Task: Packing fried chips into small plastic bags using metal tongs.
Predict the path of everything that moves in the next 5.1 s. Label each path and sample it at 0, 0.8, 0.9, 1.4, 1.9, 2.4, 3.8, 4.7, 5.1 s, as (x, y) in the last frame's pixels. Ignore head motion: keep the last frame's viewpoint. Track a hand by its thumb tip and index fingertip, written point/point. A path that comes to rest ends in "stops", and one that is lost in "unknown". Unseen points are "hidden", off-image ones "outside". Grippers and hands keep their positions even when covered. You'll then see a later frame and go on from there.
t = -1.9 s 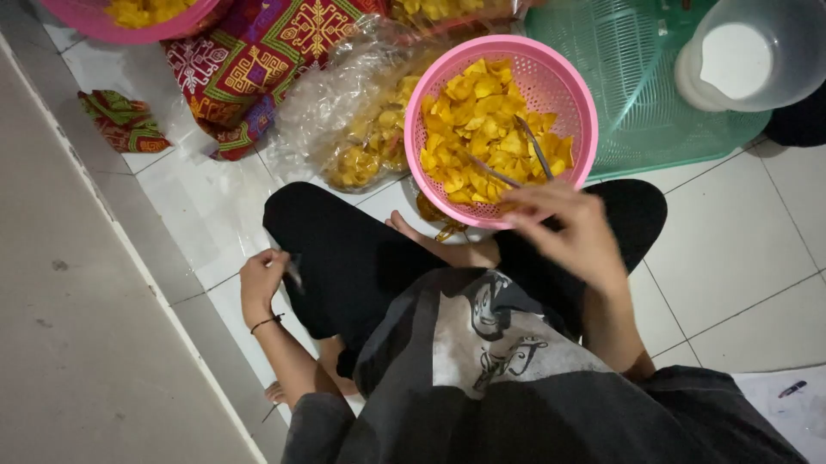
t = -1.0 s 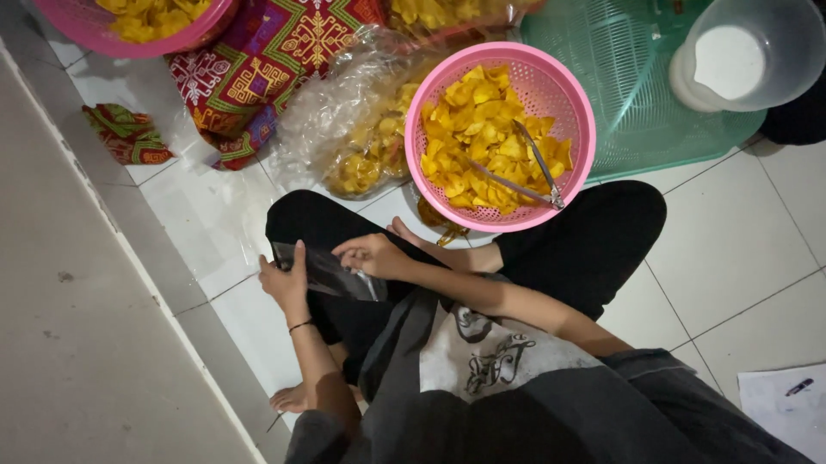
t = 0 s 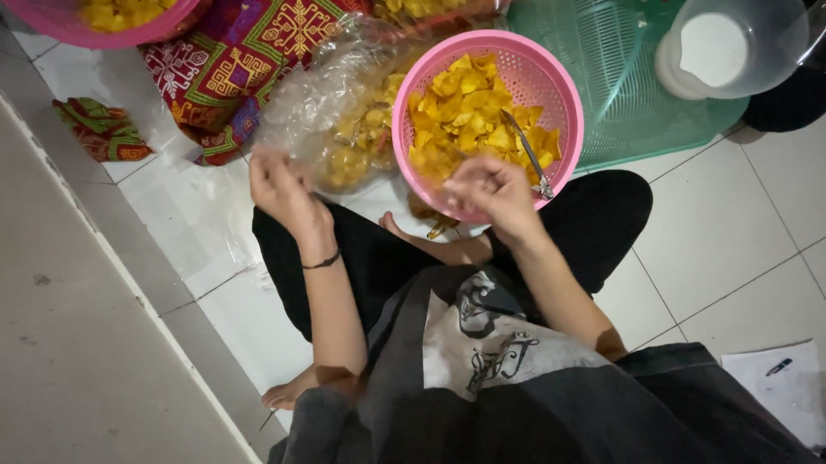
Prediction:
small clear plastic bag: (368, 183) (456, 136) (469, 172) (467, 154) (469, 155) (469, 159) (477, 171) (466, 167) (414, 156)
left hand: (265, 144)/(279, 156) (391, 143)/(368, 108) (400, 130)/(416, 89) (435, 140)/(399, 84) (429, 140)/(393, 78) (413, 118)/(409, 72) (437, 130)/(436, 118) (422, 127)/(420, 104) (339, 132)/(335, 113)
right hand: (447, 186)/(455, 175) (513, 171)/(509, 166) (514, 191)/(495, 179) (515, 194)/(514, 172) (511, 219)/(502, 193) (520, 218)/(497, 195) (497, 230)/(485, 201) (485, 235)/(478, 197) (514, 197)/(544, 152)

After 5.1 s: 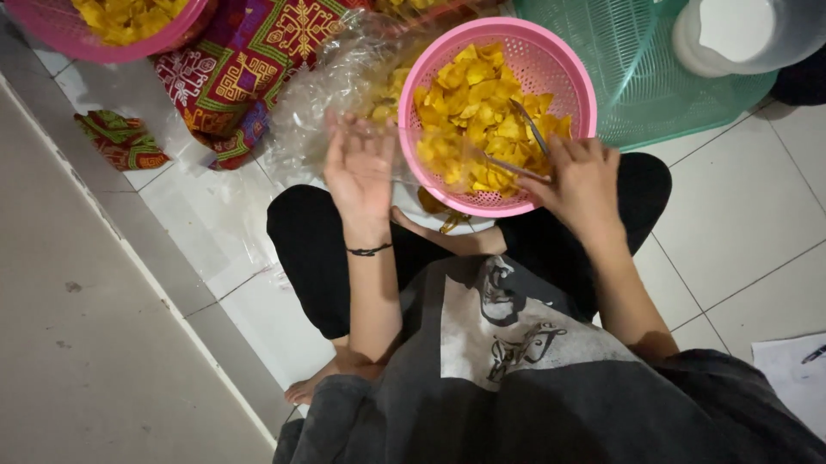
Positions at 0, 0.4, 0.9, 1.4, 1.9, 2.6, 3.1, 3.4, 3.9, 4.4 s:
metal tongs: (530, 155) (532, 138) (482, 116) (624, 176) (524, 168) (511, 169) (658, 150) (595, 157) (579, 149) (572, 155)
small clear plastic bag: (413, 148) (375, 149) (369, 151) (446, 152) (468, 158) (466, 159) (440, 146) stops
small yellow fried chip: hidden hidden hidden (530, 170) (446, 151) (436, 142) (384, 142) stops
left hand: (337, 128)/(332, 109) (306, 139)/(298, 123) (301, 144)/(290, 123) (366, 121)/(363, 95) (423, 119)/(426, 87) (429, 125)/(419, 83) (368, 131)/(356, 107) (364, 131)/(351, 105) stops
right hand: (517, 185)/(547, 136) (535, 164)/(542, 129) (501, 124)/(488, 103) (642, 181)/(668, 158) (562, 162)/(555, 154) (549, 188)/(537, 157) (683, 179)/(697, 140) (620, 184)/(621, 155) (587, 171)/(591, 160) (575, 178)/(575, 150)

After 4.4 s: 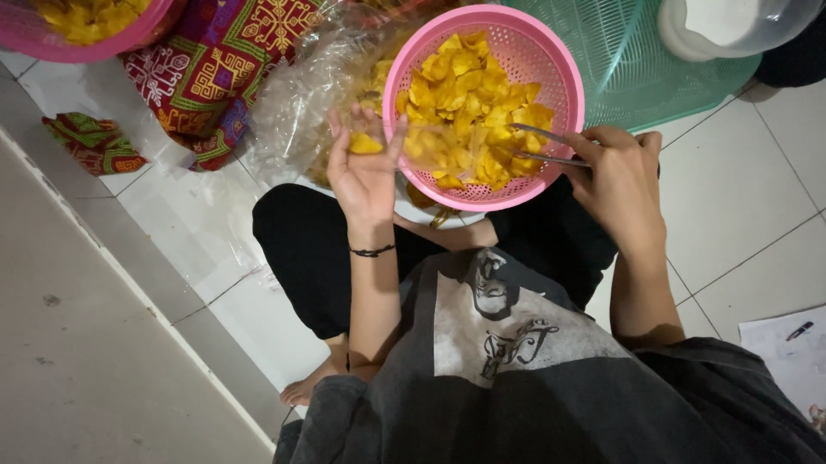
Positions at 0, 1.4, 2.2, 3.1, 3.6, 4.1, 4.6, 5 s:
metal tongs: (558, 147) (542, 146) (594, 156) (544, 143) (623, 156) (568, 167) (500, 151) (493, 158)
small clear plastic bag: (423, 142) (417, 144) (426, 147) (405, 138) (421, 145) (435, 151) (452, 152) (449, 151)
small yellow fried chip: (365, 143) (362, 143) (371, 138) (351, 143) (362, 140) (384, 135) (394, 129) (385, 126)
round yellow fried chip: hidden (480, 138) (504, 127) (489, 135) (509, 126) (467, 158) (419, 148) (410, 140)
left hand: (344, 128)/(331, 108) (343, 134)/(334, 105) (354, 139)/(333, 105) (331, 143)/(309, 111) (347, 144)/(326, 109) (368, 136)/(377, 95) (410, 132)/(406, 88) (403, 129)/(397, 81)
right hand: (561, 170)/(560, 142) (568, 166)/(557, 134) (618, 181)/(632, 146) (573, 156)/(561, 130) (654, 178)/(661, 144) (616, 187)/(604, 157) (546, 153)/(529, 141) (542, 166)/(526, 145)

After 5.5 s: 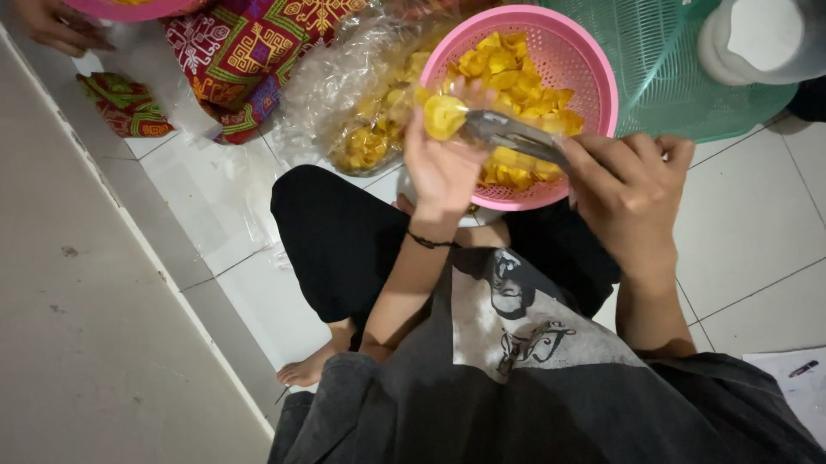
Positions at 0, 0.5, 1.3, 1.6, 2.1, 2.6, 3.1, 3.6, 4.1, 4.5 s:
metal tongs: (527, 139) (636, 134) (502, 138) (504, 128) (576, 128) (630, 144) (569, 151) (551, 158) (540, 149) (584, 140)
small clear plastic bag: (483, 133) (440, 116) (433, 120) (433, 117) (432, 118) (446, 117) (475, 134) (476, 137) (480, 139) (437, 117)
small yellow fried chip: (423, 101) (358, 118) (343, 119) (343, 118) (342, 120) (356, 120) (386, 116) (391, 108) (400, 104) (342, 116)
round yellow fried chip: (444, 116) (382, 116) (374, 119) (373, 119) (373, 119) (383, 121) (416, 122) (424, 118) (431, 112) (367, 117)
yellow fried chip: hidden hidden hidden hidden hidden (544, 116) (491, 129) (462, 128) (454, 127) (393, 117)
left hand: (414, 109)/(461, 77) (375, 121)/(364, 87) (358, 119)/(351, 93) (359, 118)/(351, 93) (359, 118)/(351, 92) (370, 120)/(368, 100) (401, 119)/(401, 87) (411, 118)/(406, 77) (422, 115)/(430, 73) (350, 119)/(352, 94)
right hand: (568, 158)/(564, 133) (656, 177)/(684, 130) (532, 157)/(522, 134) (540, 150)/(525, 128) (588, 158)/(598, 118) (641, 168)/(671, 141) (595, 168)/(608, 148) (587, 178)/(589, 151) (575, 176)/(576, 145) (601, 167)/(610, 134)

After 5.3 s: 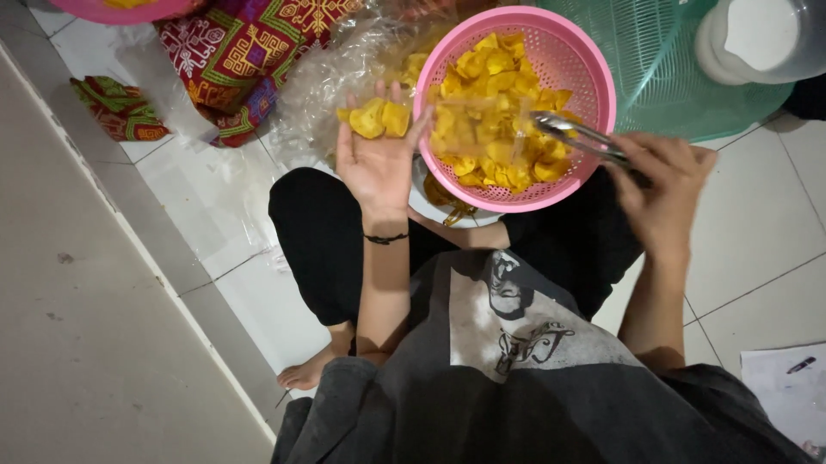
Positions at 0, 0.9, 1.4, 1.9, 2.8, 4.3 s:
metal tongs: (583, 137) (547, 144) (542, 145) (578, 154) (490, 125) (633, 154)
small clear plastic bag: (436, 121) (478, 134) (475, 134) (455, 130) (435, 125) (462, 125)
small yellow fried chip: (343, 115) (398, 101) (392, 102) hidden hidden hidden
round yellow fried chip: (368, 119) (429, 114) (416, 116) (393, 118) (362, 121) (388, 119)
yellow fried chip: (395, 119) (454, 122) (439, 124) (414, 123) (386, 122) (413, 122)
yellow fried chip: hidden (480, 125) (473, 124) (450, 133) (420, 126) (446, 127)
left hand: (346, 122)/(350, 93) (409, 115)/(428, 77) (403, 114)/(410, 80) (380, 114)/(386, 86) (347, 121)/(353, 95) (375, 119)/(396, 94)
right hand: (596, 164)/(609, 136) (585, 160)/(589, 142) (580, 161)/(584, 147) (612, 182)/(621, 156) (503, 132)/(489, 107) (669, 183)/(685, 153)

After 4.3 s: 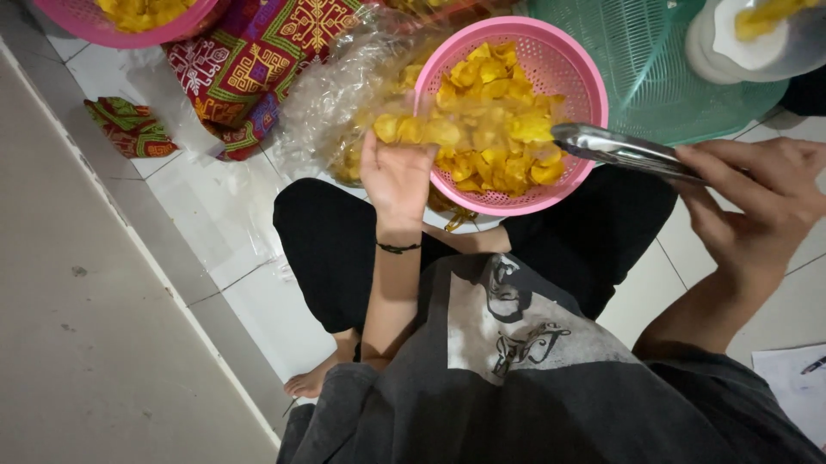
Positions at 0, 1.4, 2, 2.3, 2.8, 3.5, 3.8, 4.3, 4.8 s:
metal tongs: (629, 152) (554, 150) (615, 141) (572, 151) (568, 140) (584, 133) (613, 125) (662, 177) (591, 166)
small clear plastic bag: (458, 130) (477, 136) (457, 125) (458, 124) (461, 126) (466, 128) (466, 131) (468, 135) (484, 145)
round yellow fried chip: (386, 128) (405, 122) (381, 125) (382, 127) (386, 128) (388, 129) (389, 127) (394, 123) (414, 119)
yellow fried chip: (530, 128) (454, 125) (423, 119) (425, 122) (429, 122) (432, 124) (433, 125) (439, 126) (459, 130)
yellow fried chip: hidden hidden hidden hidden hidden hidden (548, 101) (567, 157) (505, 149)
left hand: (373, 129)/(392, 104) (394, 126)/(411, 119) (371, 130)/(384, 126) (374, 129)/(389, 123) (376, 131)/(392, 124) (380, 132)/(397, 120) (382, 132)/(404, 127) (386, 131)/(404, 132) (404, 129)/(420, 131)
right hand: (667, 179)/(680, 149) (593, 160)/(589, 138) (642, 171)/(640, 130) (595, 170)/(583, 138) (596, 158)/(582, 130) (613, 143)/(602, 120) (642, 145)/(649, 120) (702, 203)/(712, 166) (632, 185)/(633, 164)

